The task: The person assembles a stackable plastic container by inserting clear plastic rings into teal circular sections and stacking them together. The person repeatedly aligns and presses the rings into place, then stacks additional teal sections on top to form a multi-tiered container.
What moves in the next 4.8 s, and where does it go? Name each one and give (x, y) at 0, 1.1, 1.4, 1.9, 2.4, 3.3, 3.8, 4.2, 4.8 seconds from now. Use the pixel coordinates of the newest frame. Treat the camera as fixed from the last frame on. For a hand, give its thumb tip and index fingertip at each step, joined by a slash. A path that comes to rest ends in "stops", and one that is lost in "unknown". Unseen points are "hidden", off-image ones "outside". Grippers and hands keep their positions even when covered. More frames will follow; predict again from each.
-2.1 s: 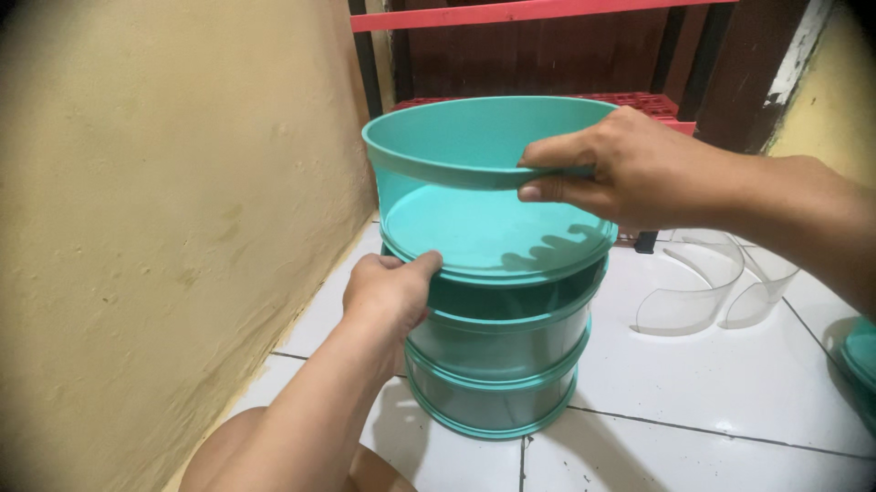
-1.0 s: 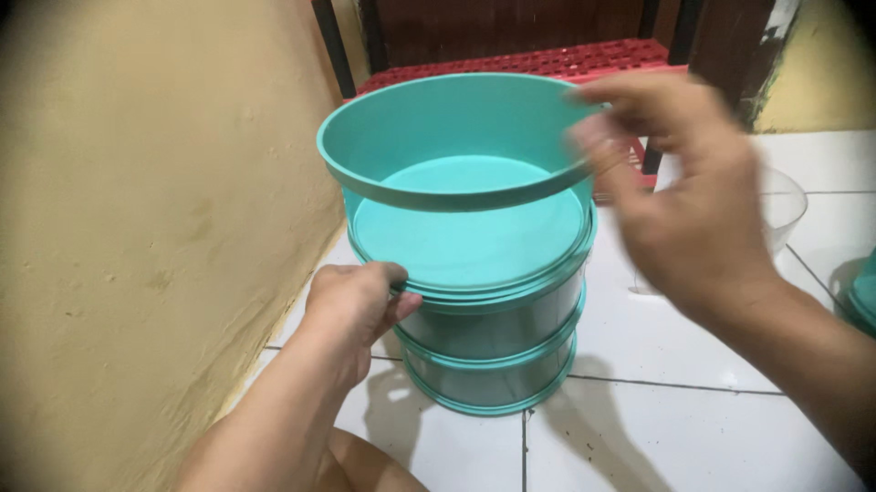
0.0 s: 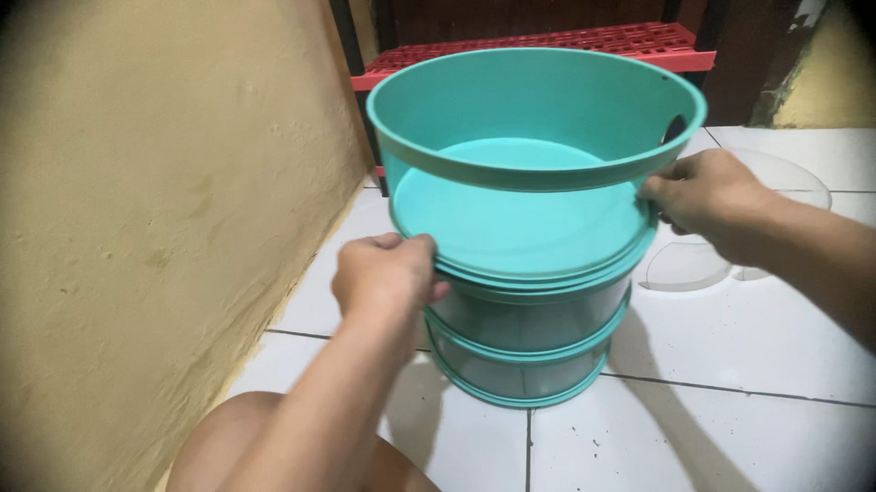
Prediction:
teal container section with open side: (527, 167) (557, 140) (560, 126) (564, 142) (565, 151) (559, 161) (497, 148) (522, 146) (500, 147)
left hand: (423, 245)/(412, 244) (434, 260)/(417, 254) (474, 251)/(429, 252) (470, 255)/(431, 250) (470, 266)/(442, 238) (463, 248)/(424, 223) (384, 199)/(376, 193) (581, 216)/(566, 194) (664, 162)/(633, 155)
right hand: (643, 186)/(649, 201) (422, 175)/(456, 177) (439, 189)/(472, 188) (457, 217)/(489, 224) (447, 223)/(478, 229) (671, 238)/(660, 219) (658, 186)/(644, 203) (656, 177)/(640, 188) (655, 187)/(648, 195)

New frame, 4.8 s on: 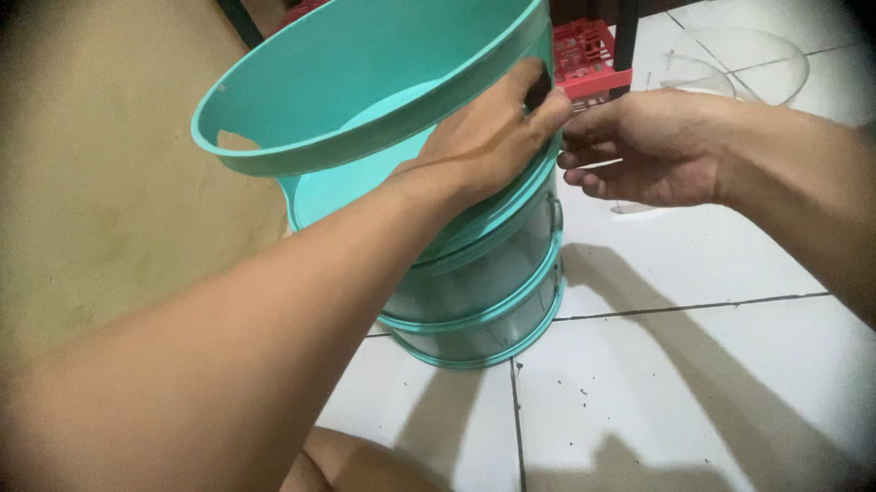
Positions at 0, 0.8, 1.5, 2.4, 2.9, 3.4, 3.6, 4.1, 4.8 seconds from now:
teal container section with open side: (390, 116) (401, 120) (394, 119) (396, 128) (397, 129) (395, 137) (395, 135) (408, 127) (471, 97)
left hand: (561, 95)/(538, 93) (569, 119)/(545, 126) (561, 117)/(540, 135) (500, 252)/(494, 214) (505, 259)/(515, 201) (518, 245)/(523, 200) (519, 248)/(523, 205) (311, 211)/(293, 192) (373, 218)/(329, 217)
right hand: (567, 123)/(563, 134) (570, 147)/(550, 149) (572, 148)/(558, 176) (543, 168)/(549, 195) (540, 166)/(562, 202) (539, 172)/(557, 198) (545, 174)/(558, 202) (552, 163)/(566, 203) (497, 198)/(526, 200)

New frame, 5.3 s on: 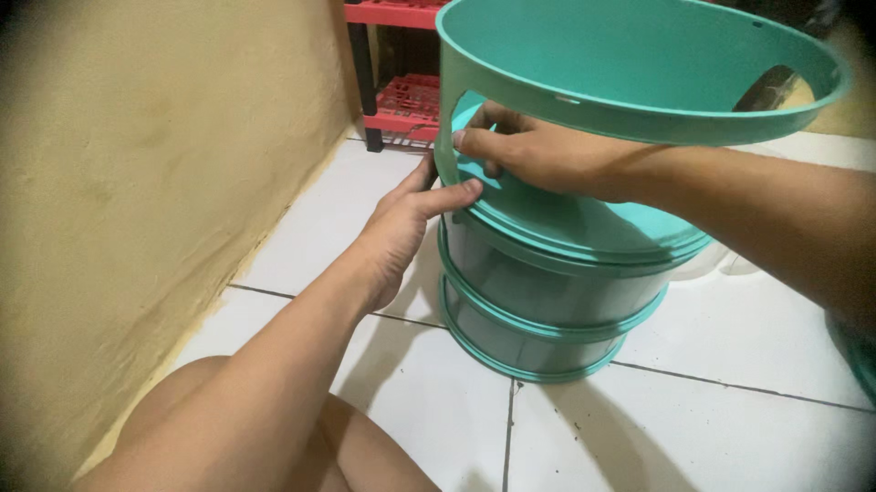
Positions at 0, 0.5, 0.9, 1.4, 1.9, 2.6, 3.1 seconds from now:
teal container section with open side: (609, 116) (607, 111) (617, 119) (612, 122) (614, 116) (614, 96) (576, 110)
left hand: (475, 190)/(449, 146) (482, 192)/(458, 144) (489, 198)/(465, 144) (484, 200)/(441, 154) (469, 248)/(446, 216) (608, 262)/(631, 229) (521, 233)/(533, 211)
right hand: (467, 141)/(481, 144) (448, 149)/(475, 154) (465, 168)/(487, 169) (453, 154)/(492, 172) (444, 159)/(484, 169) (733, 180)/(712, 194) (677, 231)/(648, 244)

